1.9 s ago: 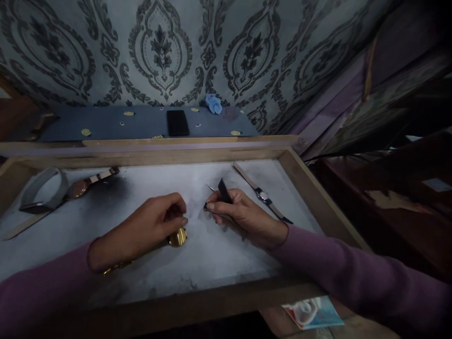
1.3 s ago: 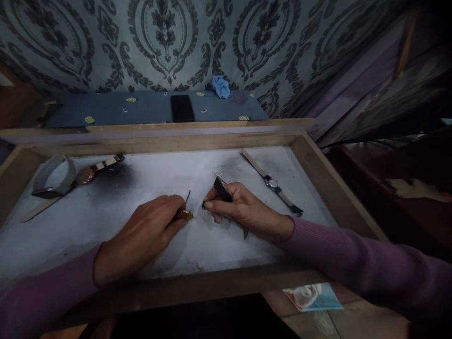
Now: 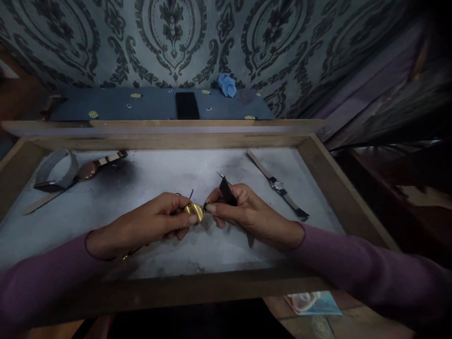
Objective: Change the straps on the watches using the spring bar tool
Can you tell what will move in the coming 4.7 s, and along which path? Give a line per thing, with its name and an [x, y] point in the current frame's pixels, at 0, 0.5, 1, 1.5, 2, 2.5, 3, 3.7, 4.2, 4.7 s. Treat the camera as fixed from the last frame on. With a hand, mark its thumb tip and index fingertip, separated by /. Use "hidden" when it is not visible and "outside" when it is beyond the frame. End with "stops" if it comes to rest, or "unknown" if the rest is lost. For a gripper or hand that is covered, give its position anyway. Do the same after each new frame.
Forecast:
flat black blade: [227, 192] [227, 193] [226, 195] [227, 200] [228, 201] [226, 204] [226, 206] stops
left hand: [203, 219]/[197, 229] [203, 220]/[196, 230] [202, 225]/[195, 232] [204, 222]/[195, 233] [205, 226]/[196, 236] [201, 228]/[198, 236] stops
right hand: [203, 208]/[207, 215] [204, 210]/[207, 216] [204, 213]/[207, 217] [204, 216]/[206, 220] [205, 218]/[207, 222] [205, 222]/[208, 225] [202, 222]/[213, 226] [202, 220]/[212, 224] [201, 220]/[211, 223] [201, 222]/[213, 226]

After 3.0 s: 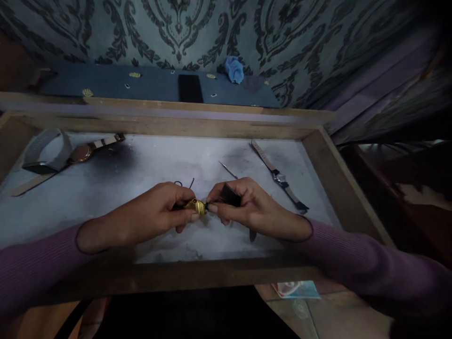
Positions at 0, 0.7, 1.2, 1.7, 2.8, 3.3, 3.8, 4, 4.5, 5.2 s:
flat black blade: [231, 195] [232, 195] [231, 195] [232, 197] [234, 199] [231, 196] [229, 198] [230, 200] [230, 205] [229, 207]
left hand: [203, 216]/[199, 224] [201, 215]/[197, 222] [201, 215]/[196, 223] [203, 216]/[197, 224] [198, 211]/[185, 221] [197, 212]/[184, 222] [197, 213]/[180, 222] [197, 213]/[182, 222] [197, 214]/[188, 225] [198, 215]/[192, 224]

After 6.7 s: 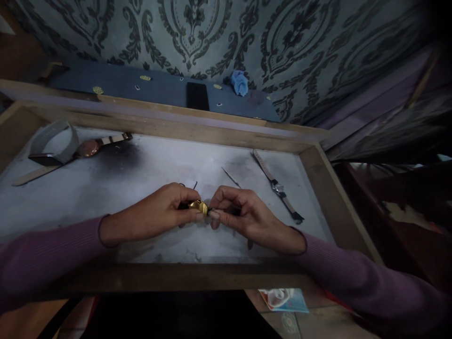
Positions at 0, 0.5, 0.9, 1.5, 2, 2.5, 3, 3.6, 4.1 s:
gold watch: [199, 207] [199, 211] [198, 214] [194, 209] [193, 207] [192, 207] [188, 212] [187, 211] [187, 204]
olive-grey watch strap: [232, 218] [233, 221] [234, 224] [235, 220] [232, 220] [229, 220] [229, 230] [227, 227] [227, 220]
flat black blade: [232, 210] [230, 212] [232, 215] [233, 210] [233, 203] [230, 203] [224, 176] [226, 186] [226, 186]
left hand: [207, 217]/[198, 226] [212, 221]/[212, 232] [211, 227]/[213, 239] [205, 224]/[205, 234] [203, 220]/[206, 229] [202, 221]/[203, 229] [197, 225]/[195, 231] [191, 225]/[188, 230] [195, 217]/[191, 223]
right hand: [208, 214]/[213, 215] [207, 218]/[213, 207] [207, 226]/[215, 214] [205, 226]/[218, 219] [204, 220]/[213, 219] [204, 221]/[213, 223] [222, 183]/[226, 200] [236, 175]/[237, 175] [233, 179]/[232, 180]

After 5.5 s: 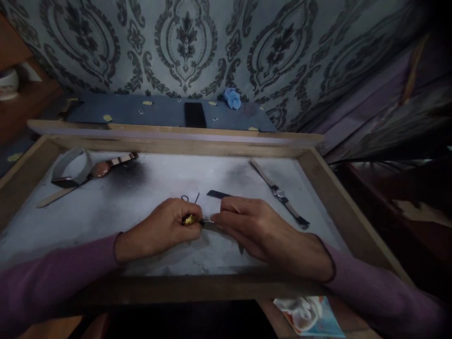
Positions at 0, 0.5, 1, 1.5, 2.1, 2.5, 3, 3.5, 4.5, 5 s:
gold watch: [189, 220] [188, 218] [190, 217] [189, 216] [189, 214] [190, 211] stops
olive-grey watch strap: [220, 231] [220, 229] [217, 226] [214, 225] [214, 225] [216, 222] stops
thin metal spring bar tool: [209, 221] [212, 220] [220, 219] [220, 218] [216, 218] [216, 216] [213, 217] [210, 219] stops
left hand: [194, 229]/[193, 236] [193, 229]/[193, 235] [195, 227]/[194, 233] [195, 227]/[193, 232] [195, 226]/[191, 230] [196, 220]/[194, 226] [195, 223]/[191, 227] [196, 224]/[193, 227] [196, 222]/[196, 226] [196, 223]/[199, 228]

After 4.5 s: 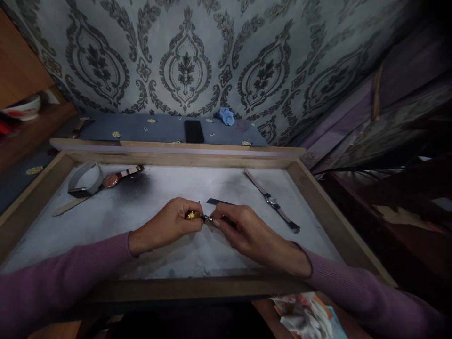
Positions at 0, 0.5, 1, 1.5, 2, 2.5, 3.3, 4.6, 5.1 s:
gold watch: [191, 216] [191, 216] [192, 219] [192, 221] [191, 221] [191, 224] [188, 224] [186, 221] [185, 218]
olive-grey watch strap: [215, 225] [214, 225] [216, 227] [216, 230] [214, 230] [215, 231] [208, 233] [208, 228] [216, 221]
thin metal spring bar tool: [209, 218] [209, 218] [209, 222] [208, 224] [207, 225] [209, 227] [204, 229] [204, 226] [213, 193]
left hand: [198, 226]/[198, 230] [198, 227]/[201, 231] [199, 230]/[197, 235] [199, 233]/[195, 237] [198, 233]/[195, 236] [199, 235]/[194, 239] [195, 239]/[190, 241] [192, 234]/[187, 237] [193, 232]/[188, 235]
right hand: [216, 221]/[219, 230] [216, 221]/[219, 232] [218, 223]/[227, 238] [217, 227]/[223, 240] [216, 226]/[222, 241] [218, 227]/[229, 241] [221, 233]/[222, 249] [213, 228]/[213, 239] [223, 208]/[206, 205]

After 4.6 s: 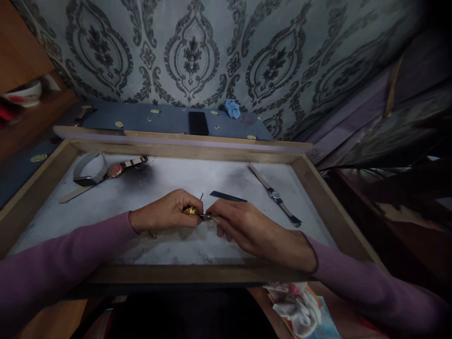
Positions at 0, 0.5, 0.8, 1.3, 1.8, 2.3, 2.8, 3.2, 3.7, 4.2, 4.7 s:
gold watch: [191, 211] [191, 209] [192, 208] [194, 206] [193, 203] [194, 203] [195, 204] [194, 211] [194, 196] stops
olive-grey watch strap: [213, 218] [221, 212] [222, 213] [223, 211] [220, 210] [220, 210] [221, 209] [222, 207] stops
thin metal spring bar tool: [209, 217] [218, 185] [210, 200] hidden hidden hidden hidden hidden hidden hidden hidden
left hand: [197, 224]/[192, 227] [198, 222]/[194, 225] [200, 220]/[198, 225] [204, 218]/[199, 222] [204, 215]/[201, 217] [204, 215]/[202, 215] [205, 215]/[202, 216] [207, 205]/[197, 215] [212, 202]/[203, 212] [208, 209]/[201, 215] [211, 211]/[196, 211]
right hand: [217, 218]/[218, 230] [229, 199]/[212, 196] [206, 214]/[205, 218] [204, 211]/[209, 220] [203, 218]/[207, 215] [203, 215]/[208, 216] [202, 215]/[209, 216] [204, 215]/[210, 216] [208, 209]/[211, 213] [205, 214]/[211, 215] [205, 209]/[212, 214]

